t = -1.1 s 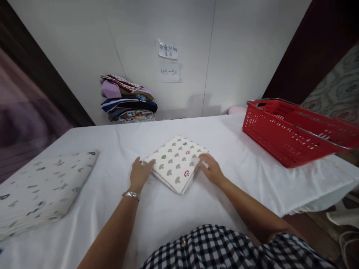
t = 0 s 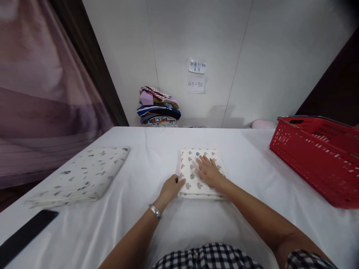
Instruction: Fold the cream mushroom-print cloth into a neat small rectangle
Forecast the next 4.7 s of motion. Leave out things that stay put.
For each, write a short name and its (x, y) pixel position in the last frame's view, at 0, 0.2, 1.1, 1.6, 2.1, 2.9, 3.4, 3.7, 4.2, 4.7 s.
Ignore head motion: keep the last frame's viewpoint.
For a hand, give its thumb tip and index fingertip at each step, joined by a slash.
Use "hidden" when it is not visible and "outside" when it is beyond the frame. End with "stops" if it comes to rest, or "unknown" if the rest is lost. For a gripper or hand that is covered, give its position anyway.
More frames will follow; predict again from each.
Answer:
cream mushroom-print cloth: (201, 173) (201, 173) (201, 173) (201, 173) (201, 173) (201, 172) (186, 173) (191, 174) (188, 173) (188, 176)
right hand: (196, 173)/(195, 163) (194, 177)/(193, 168) (189, 164)/(188, 157) (186, 176)/(180, 166) (185, 183)/(176, 174) (220, 184)/(219, 173) (209, 198)/(208, 183) (200, 199)/(197, 182) (216, 192)/(211, 186) (205, 202)/(200, 196)

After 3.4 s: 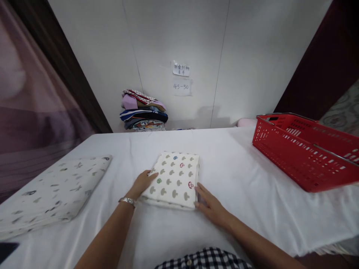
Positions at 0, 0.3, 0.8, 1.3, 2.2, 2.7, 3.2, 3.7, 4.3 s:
left hand: (158, 173)/(154, 171) (166, 177)/(162, 168) (176, 198)/(175, 188) (175, 201)/(178, 194) (150, 205)/(161, 190) (151, 201)/(160, 190) (152, 202)/(161, 188) (158, 206)/(168, 193) (159, 204)/(172, 190)
right hand: (198, 201)/(196, 185) (188, 203)/(185, 186) (204, 193)/(199, 189) (193, 205)/(188, 201) (198, 208)/(190, 205) (198, 206)/(189, 203) (195, 202)/(186, 197) (204, 198)/(194, 196) (204, 192)/(193, 189)

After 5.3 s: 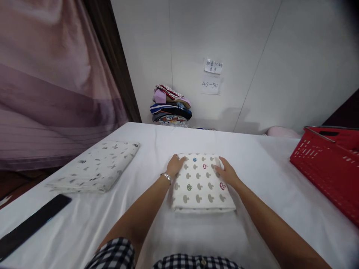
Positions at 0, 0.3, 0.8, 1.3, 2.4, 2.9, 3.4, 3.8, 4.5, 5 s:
cream mushroom-print cloth: (201, 180) (197, 175) (195, 176) (196, 175) (196, 178) (192, 170) stops
left hand: (185, 157)/(178, 155) (181, 154)/(175, 149) (188, 168)/(185, 159) (181, 168)/(176, 161) (180, 173)/(174, 165) (177, 164)/(169, 159) (176, 178)/(169, 171) (180, 189)/(179, 176) (180, 197)/(182, 183) (173, 196)/(181, 184)
right hand: (216, 166)/(218, 157) (210, 161)/(212, 153) (201, 179)/(199, 168) (211, 177)/(211, 167) (214, 178)/(217, 168) (208, 169)/(211, 160) (206, 189)/(204, 177) (205, 196)/(200, 184) (212, 195)/(203, 185) (215, 194)/(205, 185)

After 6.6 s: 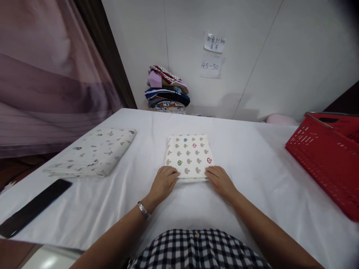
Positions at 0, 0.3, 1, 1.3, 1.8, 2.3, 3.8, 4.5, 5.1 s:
left hand: (178, 176)/(181, 175) (180, 182)/(182, 173) (179, 169)/(181, 166) (180, 177)/(183, 175) (182, 178)/(183, 175) (172, 152)/(171, 150) (175, 141)/(170, 139) (172, 151)/(163, 148) (169, 165)/(172, 161)
right hand: (210, 176)/(204, 174) (210, 179)/(204, 174) (215, 166)/(207, 164) (213, 173)/(207, 172) (204, 177)/(197, 169) (190, 176)/(188, 163) (201, 144)/(203, 138) (203, 151)/(205, 144) (192, 165)/(188, 165)

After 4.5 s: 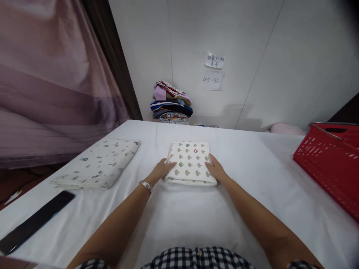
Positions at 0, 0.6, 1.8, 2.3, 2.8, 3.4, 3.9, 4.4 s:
left hand: (175, 162)/(166, 159) (172, 177)/(175, 173) (171, 180)/(175, 177) (172, 181)/(173, 175) (166, 176)/(169, 173) (170, 171)/(166, 168) (172, 168)/(172, 167) (170, 154)/(173, 148)
right hand: (206, 162)/(208, 154) (195, 178)/(191, 177) (197, 183)/(191, 181) (208, 183)/(203, 178) (206, 187)/(204, 176) (213, 181)/(204, 173) (219, 181)/(214, 171) (196, 192)/(189, 180)

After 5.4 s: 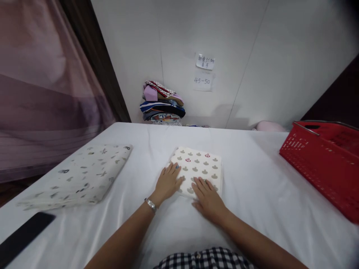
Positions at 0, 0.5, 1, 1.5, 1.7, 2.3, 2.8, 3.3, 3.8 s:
left hand: (182, 178)/(182, 168) (181, 177)/(180, 167) (181, 176)/(181, 167) (181, 176)/(180, 168) (173, 169)/(170, 164) (174, 178)/(168, 173) (176, 171)/(168, 165) (177, 158)/(171, 156) (177, 154)/(170, 153)
right hand: (194, 202)/(191, 184) (211, 202)/(207, 189) (217, 173)/(220, 180) (217, 177)/(221, 183) (217, 176)/(220, 181) (220, 169)/(221, 166) (217, 164)/(217, 161) (214, 156)/(214, 153) (213, 153)/(214, 154)

